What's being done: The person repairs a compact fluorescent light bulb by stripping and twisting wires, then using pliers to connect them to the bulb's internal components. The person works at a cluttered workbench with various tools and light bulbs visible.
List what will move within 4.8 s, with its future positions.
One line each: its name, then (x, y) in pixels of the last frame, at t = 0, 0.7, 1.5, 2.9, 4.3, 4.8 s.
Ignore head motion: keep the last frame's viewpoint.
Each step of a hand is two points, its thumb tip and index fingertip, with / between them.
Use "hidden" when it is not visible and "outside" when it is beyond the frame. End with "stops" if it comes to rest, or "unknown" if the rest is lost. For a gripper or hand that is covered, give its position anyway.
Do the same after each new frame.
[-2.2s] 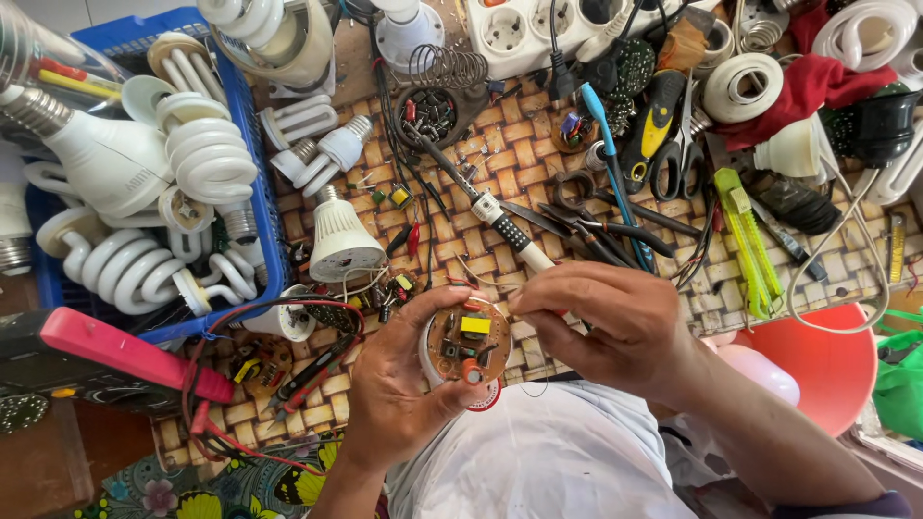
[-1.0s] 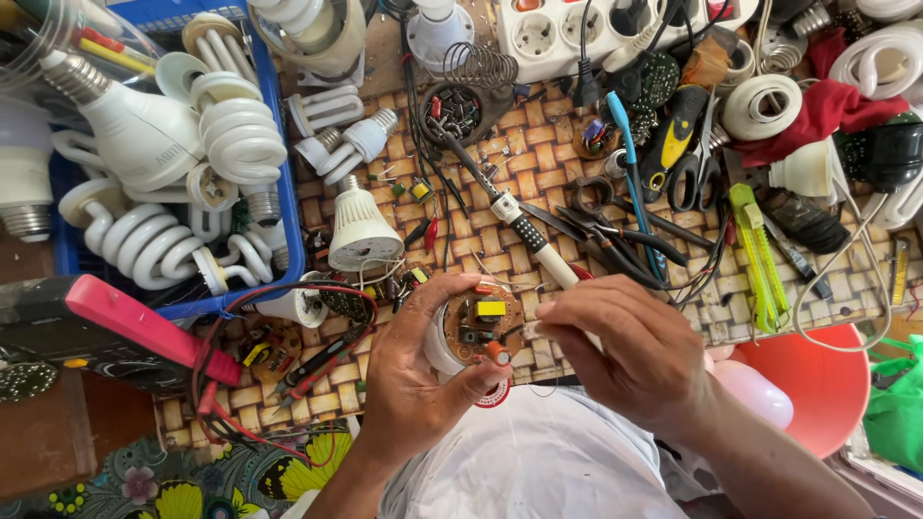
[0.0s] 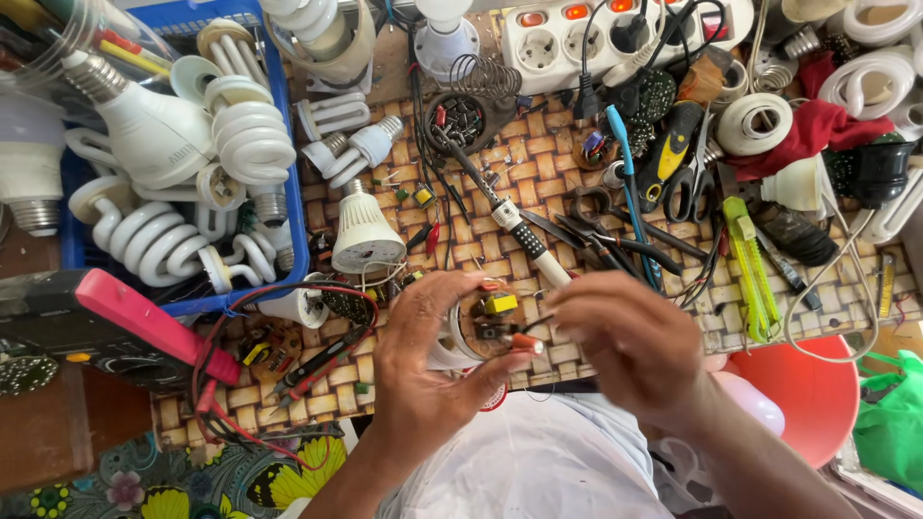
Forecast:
spiral fluorescent bulb with exposed circuit board: (464, 329) (479, 329) (444, 327) stops
black-handled needle-nose pliers: (603, 242) (613, 249) (690, 248) (557, 325) (560, 330) (557, 335)
left hand: (524, 357)/(477, 283) (540, 349)/(493, 282) (518, 329)/(474, 274) stops
right hand: (579, 322)/(555, 321) (599, 263)/(624, 256) (670, 248)/(701, 266) (560, 339)/(585, 331) (559, 344)/(602, 348) (551, 350)/(594, 356)

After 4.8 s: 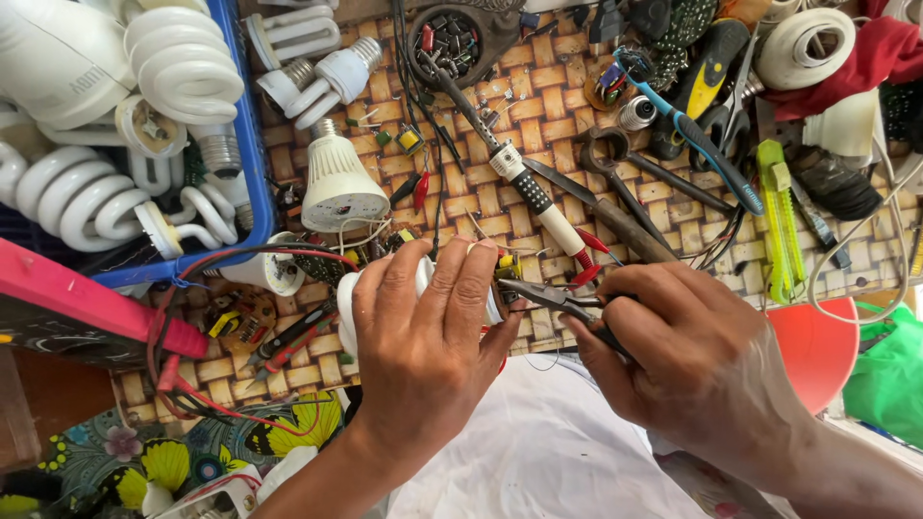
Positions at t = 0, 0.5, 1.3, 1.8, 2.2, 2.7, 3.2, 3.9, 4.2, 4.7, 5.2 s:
spiral fluorescent bulb with exposed circuit board: (436, 296) (429, 288) (414, 274) (405, 276) (416, 278) (420, 292) (418, 291) (413, 287) (411, 288) (417, 292) (413, 296)
black-handled needle-nose pliers: (574, 306) (564, 309) (555, 299) (564, 318) (587, 294) (555, 283) (554, 283) (561, 298) (572, 293) (584, 280) (557, 286)
left hand: (522, 299)/(487, 247) (514, 291)/(476, 235) (503, 283)/(470, 223) (494, 290)/(471, 233) (502, 279)/(458, 227) (509, 291)/(464, 234) (510, 296)/(466, 232) (503, 293)/(474, 240) (508, 307)/(479, 245) (512, 292)/(469, 237) (510, 294)/(467, 239)
right hand: (565, 321)/(615, 328) (556, 328)/(613, 344) (551, 314)/(570, 359) (565, 309)/(628, 359) (576, 320)/(654, 326) (559, 297)/(601, 270) (562, 302)/(608, 285) (559, 317)/(632, 325) (571, 312)/(582, 306) (587, 311)/(617, 308) (556, 305)/(590, 279)

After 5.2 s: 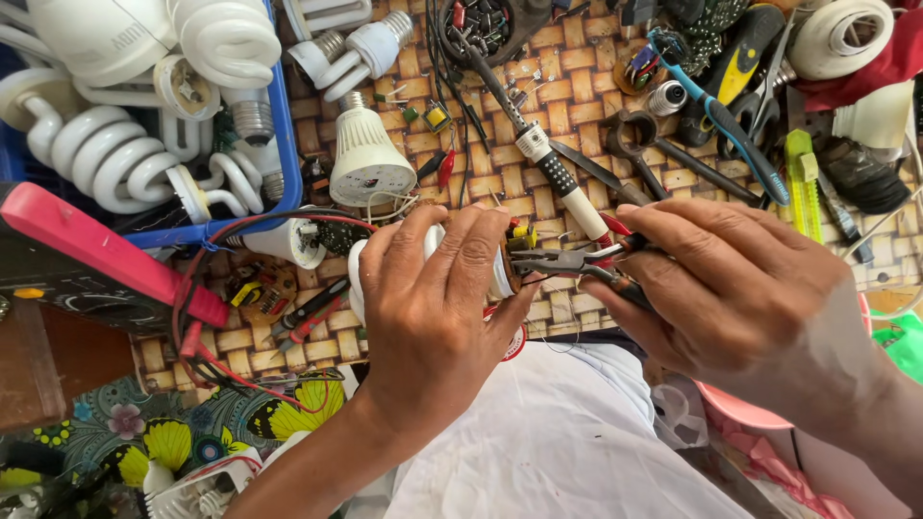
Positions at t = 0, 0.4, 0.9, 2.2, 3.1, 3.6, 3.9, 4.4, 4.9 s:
spiral fluorescent bulb with exposed circuit board: (447, 271) (448, 271) (457, 273) (426, 252) stops
black-handled needle-nose pliers: (591, 265) (590, 267) (589, 271) (571, 271) (580, 260) (580, 276) stops
left hand: (544, 273)/(504, 215) (544, 273)/(506, 215) (552, 281)/(509, 219) (516, 233)/(470, 181) (519, 230)/(469, 180) (522, 253)/(483, 194) (526, 260)/(489, 199) (524, 259)/(490, 199) (522, 261)/(501, 206)
right hand: (590, 284)/(625, 259) (584, 286)/(636, 286) (584, 293)/(645, 295) (560, 291)/(585, 299) (565, 281)/(590, 280) (571, 301)/(591, 290) (573, 303)/(600, 296) (565, 297)/(602, 295) (572, 289)/(667, 332)

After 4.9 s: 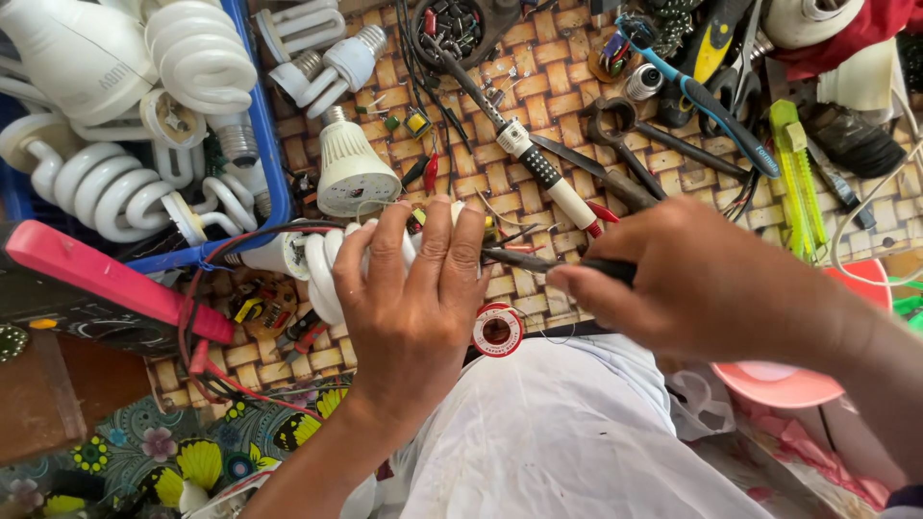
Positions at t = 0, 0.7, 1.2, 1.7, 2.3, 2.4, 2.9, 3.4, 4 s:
spiral fluorescent bulb with exposed circuit board: (407, 262) (436, 261) (455, 260) (436, 270) (435, 265) (435, 266) (436, 272) (433, 272) (428, 281)
black-handled needle-nose pliers: (562, 268) (679, 229) (640, 186) stops
left hand: (497, 259)/(474, 208) (512, 257)/(459, 207) (528, 256)/(469, 205) (528, 267)/(473, 207) (524, 252)/(474, 203) (526, 251)/(472, 202) (524, 263)/(475, 208) (528, 268)/(465, 209) (516, 266)/(470, 209)
right hand: (555, 283)/(652, 318) (656, 240)/(694, 263) (669, 234)/(682, 238) (502, 283)/(507, 260) (515, 264)/(516, 254) (515, 255)/(515, 252) (511, 261)/(511, 250) (512, 269)/(513, 266) (487, 279)/(498, 269)

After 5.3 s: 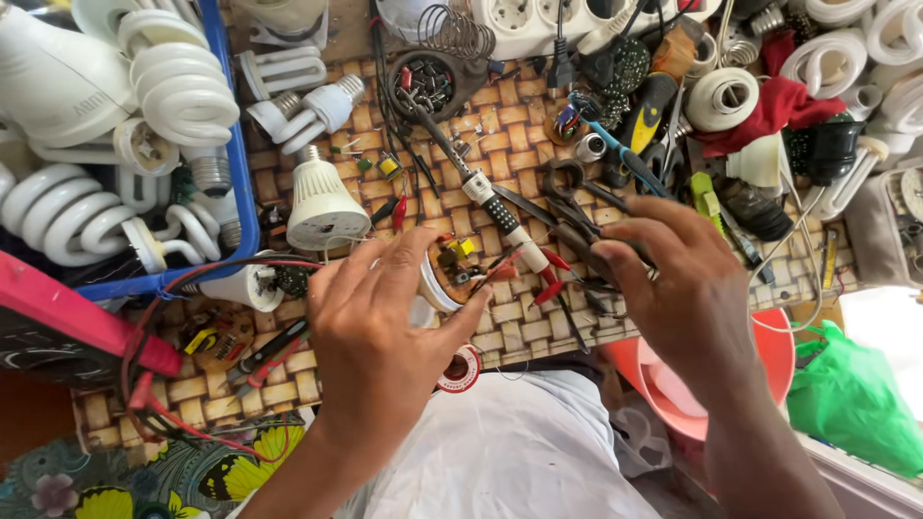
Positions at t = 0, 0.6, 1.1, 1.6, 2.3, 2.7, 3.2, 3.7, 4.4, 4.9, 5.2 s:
spiral fluorescent bulb with exposed circuit board: (425, 285) (418, 277) (407, 285) (399, 284) (374, 293) (382, 302) (405, 291) (406, 294) (412, 292) stops
black-handled needle-nose pliers: (598, 238) (649, 286) (507, 305) (502, 311) (511, 314) (507, 312) (505, 309) (500, 312) (508, 308) stops
left hand: (487, 286)/(431, 235) (489, 269)/(427, 218) (477, 274)/(416, 221) (483, 284)/(411, 217) (461, 299)/(417, 239) (460, 313)/(423, 241) (478, 294)/(424, 233) (473, 290)/(419, 234) (475, 291)/(424, 233) (492, 290)/(425, 234) (484, 296)/(429, 233)
right hand: (606, 245)/(610, 230) (624, 277)/(660, 294) (509, 316)/(527, 300) (505, 326)/(538, 323) (518, 332)/(533, 343) (515, 323)/(536, 313) (505, 323)/(526, 314) (502, 327)/(518, 310) (509, 325)/(529, 314) (511, 325)/(539, 328) (513, 328)/(531, 320)

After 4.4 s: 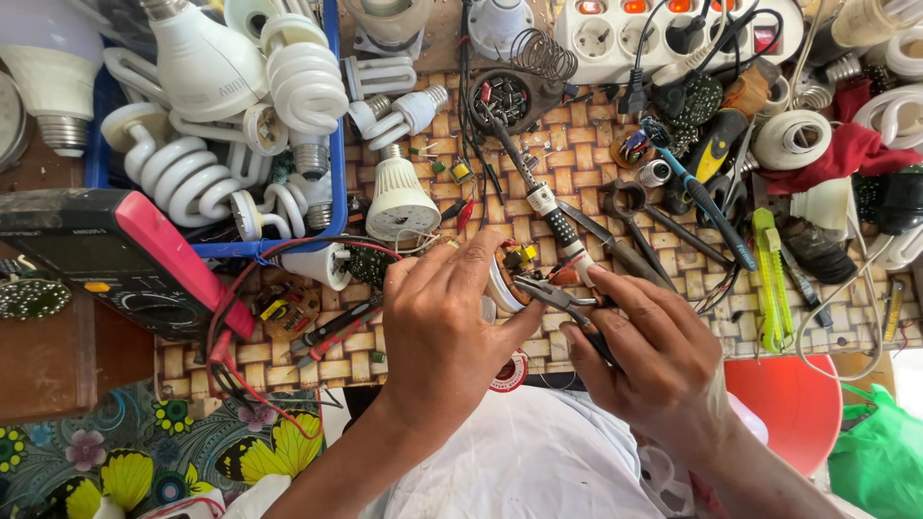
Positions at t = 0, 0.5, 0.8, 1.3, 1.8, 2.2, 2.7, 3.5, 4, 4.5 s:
spiral fluorescent bulb with exposed circuit board: (482, 285) (481, 284) (483, 284) (483, 283) (477, 278) (476, 283) (467, 287) (462, 285) (449, 276) (471, 290)
black-handled needle-nose pliers: (577, 308) (580, 309) (582, 310) (579, 314) (576, 320) (588, 336) (572, 336) (571, 335) (593, 354) (573, 332)
left hand: (539, 292)/(502, 232) (557, 293)/(503, 232) (547, 298)/(506, 232) (559, 292)/(505, 231) (555, 282)/(500, 232) (546, 281)/(493, 235) (554, 297)/(497, 246) (557, 293)/(497, 249) (551, 295)/(509, 254) (561, 316)/(513, 259)
right hand: (570, 327)/(589, 320) (573, 327)/(598, 335) (574, 331)/(590, 326) (573, 329)/(610, 345) (568, 337)/(601, 352) (579, 348)/(589, 357) (566, 354)/(573, 345) (565, 359)/(571, 351) (575, 368)/(583, 358) (556, 341)/(572, 324)

